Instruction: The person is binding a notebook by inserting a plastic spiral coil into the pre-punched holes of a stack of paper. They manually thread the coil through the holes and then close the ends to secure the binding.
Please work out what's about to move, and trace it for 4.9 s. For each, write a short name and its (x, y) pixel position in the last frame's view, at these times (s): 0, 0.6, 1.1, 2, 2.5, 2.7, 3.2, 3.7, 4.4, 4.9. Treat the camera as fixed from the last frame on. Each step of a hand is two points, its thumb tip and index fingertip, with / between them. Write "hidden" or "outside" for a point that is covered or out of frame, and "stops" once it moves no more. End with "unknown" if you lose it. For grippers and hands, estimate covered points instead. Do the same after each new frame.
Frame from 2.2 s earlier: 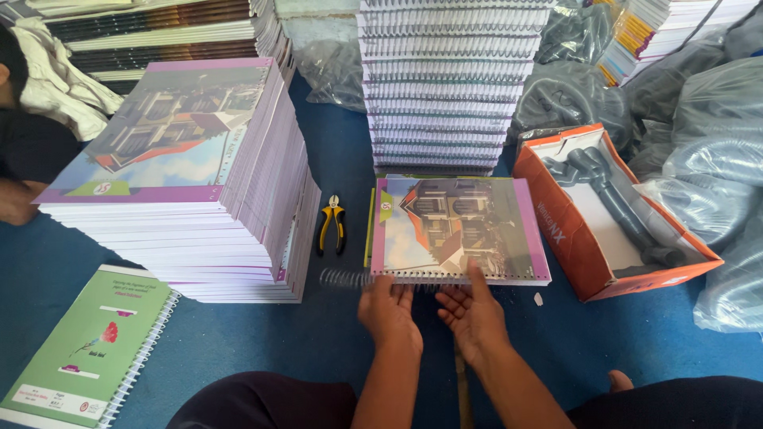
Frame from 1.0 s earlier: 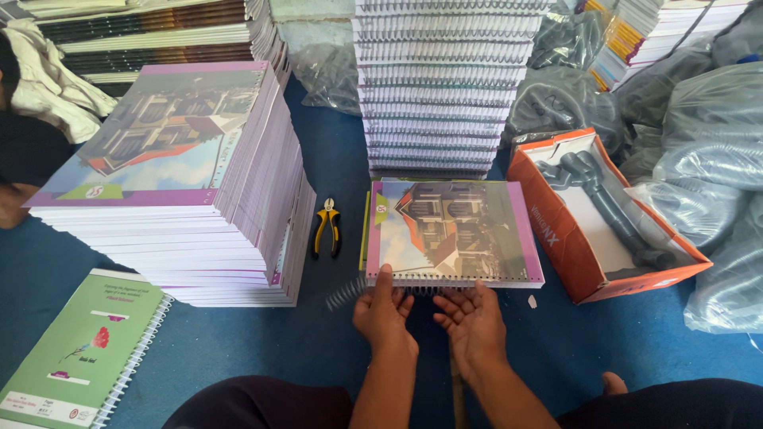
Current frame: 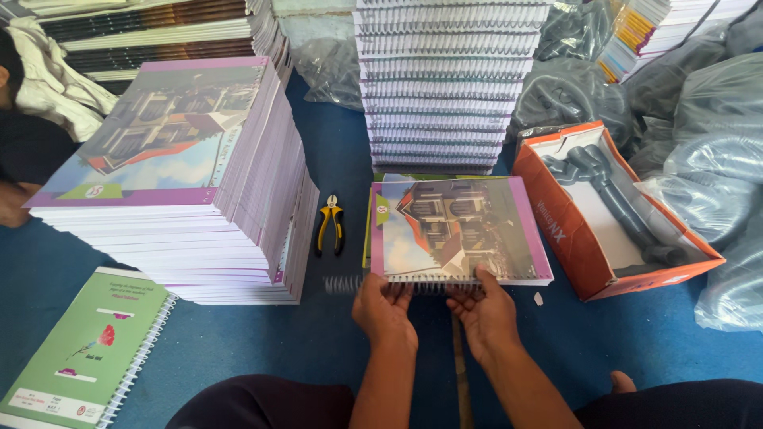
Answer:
left hand: (379, 273)/(381, 270) (376, 261)/(378, 267) (377, 263)/(381, 267) (396, 268)/(393, 273) (376, 266)/(381, 273) (367, 266)/(379, 273) (374, 266)/(378, 274) (379, 271)/(379, 266) (390, 265)/(389, 273) (388, 266)/(383, 271)
right hand: (481, 265)/(462, 272) (472, 262)/(454, 271) (460, 282)/(458, 276) (460, 279)/(456, 276) (482, 269)/(458, 277) (480, 271)/(457, 280) (481, 267)/(460, 283) (476, 265)/(461, 277) (494, 270)/(470, 269) (475, 276)/(463, 273)

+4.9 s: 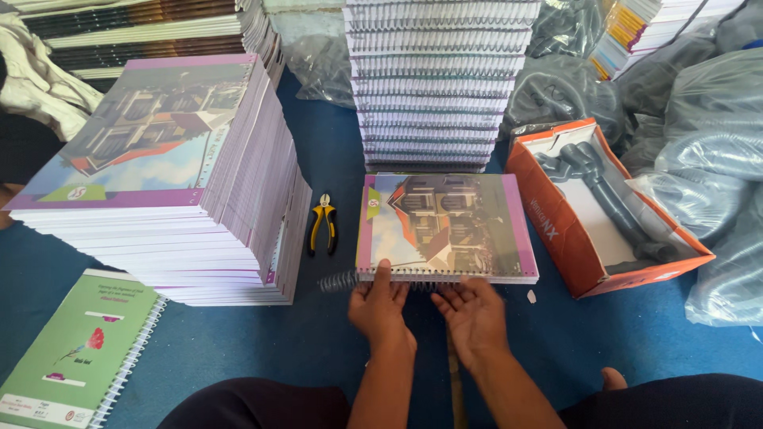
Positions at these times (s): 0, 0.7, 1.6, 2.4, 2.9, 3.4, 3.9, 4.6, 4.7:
right hand: (469, 274)/(458, 272) (475, 266)/(452, 273) (465, 269)/(458, 272) (476, 266)/(463, 270) (490, 267)/(466, 268) (487, 264)/(467, 270) (488, 265)/(466, 271) (476, 261)/(463, 275) (485, 265)/(470, 271)

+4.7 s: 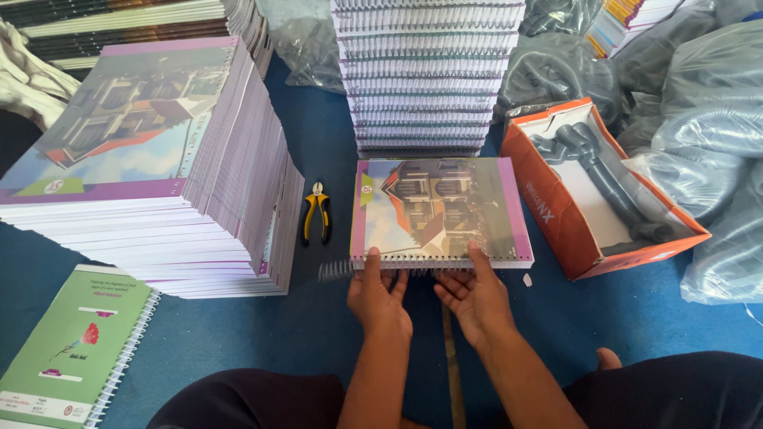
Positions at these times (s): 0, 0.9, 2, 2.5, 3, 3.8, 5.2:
right hand: (474, 251)/(460, 258) (468, 250)/(455, 260) (473, 249)/(460, 259) (485, 253)/(463, 257) (485, 254)/(464, 254) (484, 254)/(469, 254) (490, 255)/(471, 263)

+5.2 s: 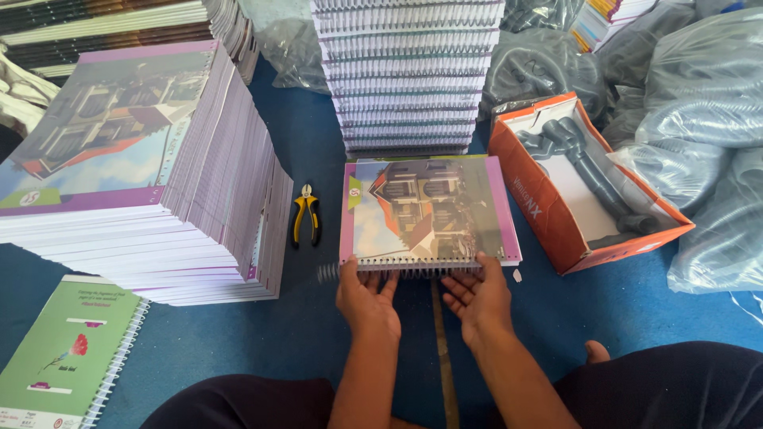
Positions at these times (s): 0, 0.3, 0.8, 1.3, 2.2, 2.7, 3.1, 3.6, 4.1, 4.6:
left hand: (353, 260)/(359, 255) (356, 250)/(362, 257) (362, 260)/(365, 253) (353, 255)/(361, 251) (374, 250)/(378, 266) (377, 251)/(380, 267) (366, 251)/(381, 255) (363, 254)/(367, 265) (366, 258)/(366, 257) (360, 255)/(367, 255)
right hand: (482, 255)/(464, 264) (481, 256)/(465, 262) (480, 244)/(463, 260) (471, 248)/(458, 257) (462, 260)/(461, 255) (478, 259)/(463, 255) (492, 256)/(467, 255) (493, 252)/(472, 255) (491, 257)/(476, 258) (484, 243)/(470, 266)

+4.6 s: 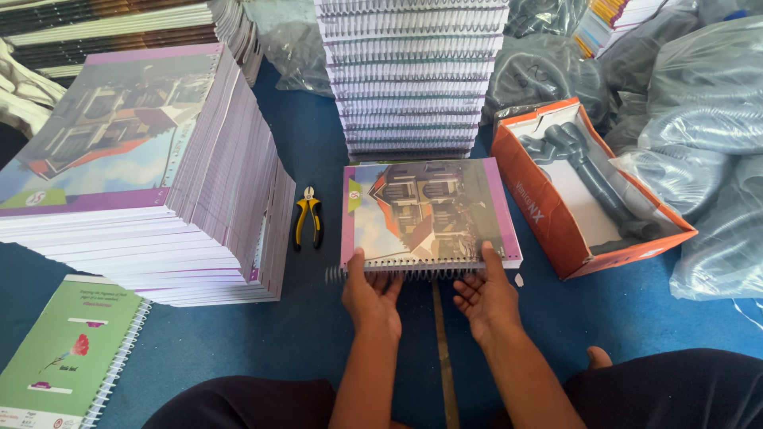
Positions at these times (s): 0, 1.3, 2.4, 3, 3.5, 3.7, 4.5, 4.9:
left hand: (361, 256)/(368, 257) (382, 250)/(387, 264) (361, 264)/(369, 257) (361, 253)/(371, 270) (363, 259)/(370, 271) (355, 264)/(366, 262) (369, 257)/(376, 275) (352, 268)/(362, 263)
right hand: (485, 246)/(471, 269) (473, 260)/(469, 254) (486, 255)/(472, 275) (494, 255)/(476, 256) (476, 266)/(471, 259) (475, 261)/(466, 270) (500, 263)/(474, 265) (497, 262)/(481, 268)

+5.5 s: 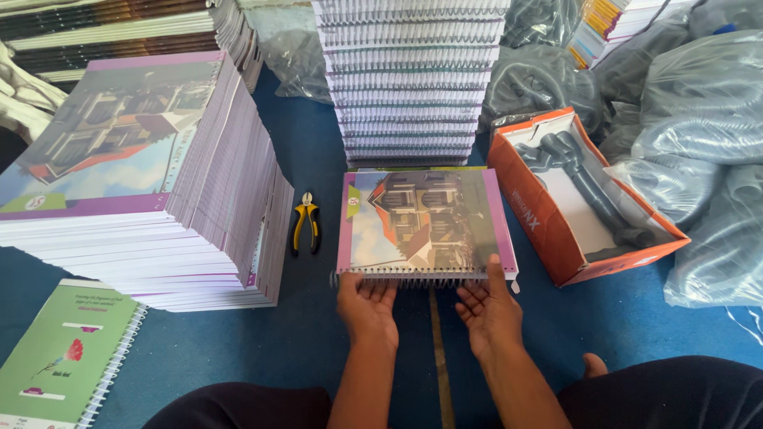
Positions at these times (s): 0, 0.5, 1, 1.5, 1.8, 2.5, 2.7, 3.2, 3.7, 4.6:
left hand: (357, 268)/(365, 261) (358, 264)/(366, 261) (354, 272)/(363, 264) (359, 266)/(364, 264) (376, 263)/(377, 277) (357, 264)/(370, 269) (355, 270)/(363, 265) (355, 266)/(367, 269) (354, 267)/(363, 271) (390, 263)/(393, 272)
right hand: (494, 261)/(477, 276) (478, 259)/(470, 272) (482, 260)/(473, 271) (491, 258)/(482, 268) (485, 262)/(478, 266) (510, 261)/(485, 272) (507, 263)/(484, 283) (504, 264)/(486, 272) (488, 271)/(482, 266) (498, 262)/(487, 263)

